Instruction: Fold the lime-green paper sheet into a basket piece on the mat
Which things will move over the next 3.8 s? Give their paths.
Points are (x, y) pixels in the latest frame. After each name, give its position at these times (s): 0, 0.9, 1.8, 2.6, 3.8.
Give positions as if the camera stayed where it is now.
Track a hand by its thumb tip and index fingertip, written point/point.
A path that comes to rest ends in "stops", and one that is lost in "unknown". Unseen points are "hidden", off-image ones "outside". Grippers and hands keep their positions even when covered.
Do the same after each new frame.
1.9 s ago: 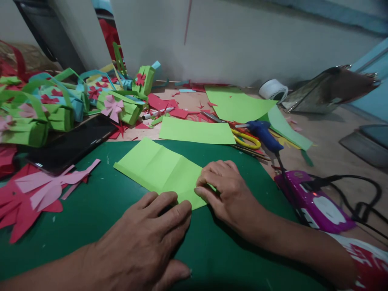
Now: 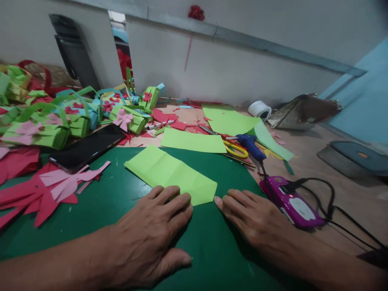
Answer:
left hand: (197, 263)/(195, 221) (194, 258)/(190, 227) (194, 252)/(194, 226) (187, 195)/(185, 192) (188, 195)/(186, 189)
right hand: (233, 216)/(216, 205) (204, 205)/(217, 204) (199, 195)/(199, 199) (199, 206)/(199, 207) (194, 214)/(192, 208)

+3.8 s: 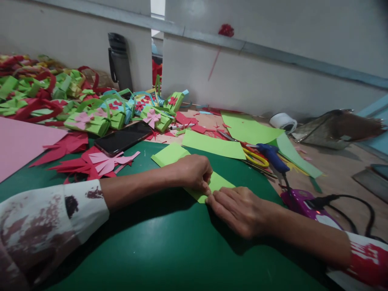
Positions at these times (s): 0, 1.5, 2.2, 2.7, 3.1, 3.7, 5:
creased lime-green paper sheet: (191, 171) (191, 169) (195, 172) (202, 183) (200, 186) (193, 184) (194, 176)
left hand: (205, 193)/(204, 187) (205, 185)/(204, 187) (180, 197)/(182, 199) (190, 212)/(193, 217) (195, 223)/(201, 222) (194, 219)/(201, 220) (196, 198)/(197, 213)
right hand: (213, 210)/(209, 204) (217, 208)/(212, 208) (236, 191)/(225, 182) (221, 206)/(218, 216) (223, 207)/(213, 211) (222, 212)/(213, 220) (218, 208)/(209, 213)

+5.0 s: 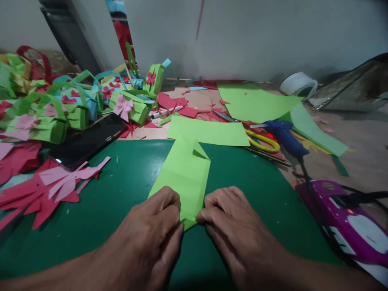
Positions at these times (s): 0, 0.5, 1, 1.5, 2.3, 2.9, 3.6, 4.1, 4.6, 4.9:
left hand: (180, 220)/(183, 240) (177, 215)/(177, 235) (177, 214)/(173, 236) (177, 214)/(175, 234) (171, 212)/(169, 231) (171, 212)/(168, 231) (179, 230)/(181, 235) (188, 275)/(182, 239) (186, 289)/(187, 240) (173, 282)/(177, 245)
right hand: (214, 224)/(202, 230) (213, 223)/(199, 224) (212, 238)/(196, 229) (207, 237)/(192, 227) (209, 238)/(193, 228) (207, 235)/(194, 227) (205, 236)/(194, 227) (205, 237)/(196, 225) (206, 242)/(196, 226) (206, 245)/(195, 226)

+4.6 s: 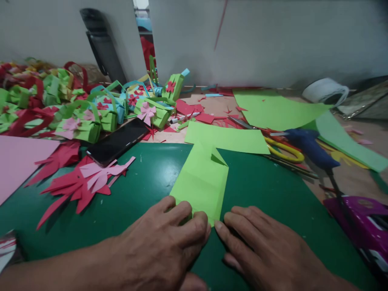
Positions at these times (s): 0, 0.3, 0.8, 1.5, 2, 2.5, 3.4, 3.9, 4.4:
creased lime-green paper sheet: (200, 183) (198, 188) (198, 194) (197, 193) (196, 194) (195, 195) (192, 201) hidden hidden
left hand: (206, 290)/(206, 242) (193, 281)/(196, 246) (187, 282)/(177, 259) (184, 281)/(191, 257) (166, 248)/(181, 258) (161, 236)/(188, 232) (126, 191)/(134, 190) (80, 165)/(77, 161) (89, 166)/(87, 157)
right hand: (226, 246)/(214, 230) (226, 249)/(213, 230) (223, 253)/(214, 233) (223, 224)/(230, 234) (207, 243)/(210, 249) (197, 251)/(201, 251) (167, 174)/(165, 185) (57, 148)/(69, 145) (30, 143)/(40, 134)

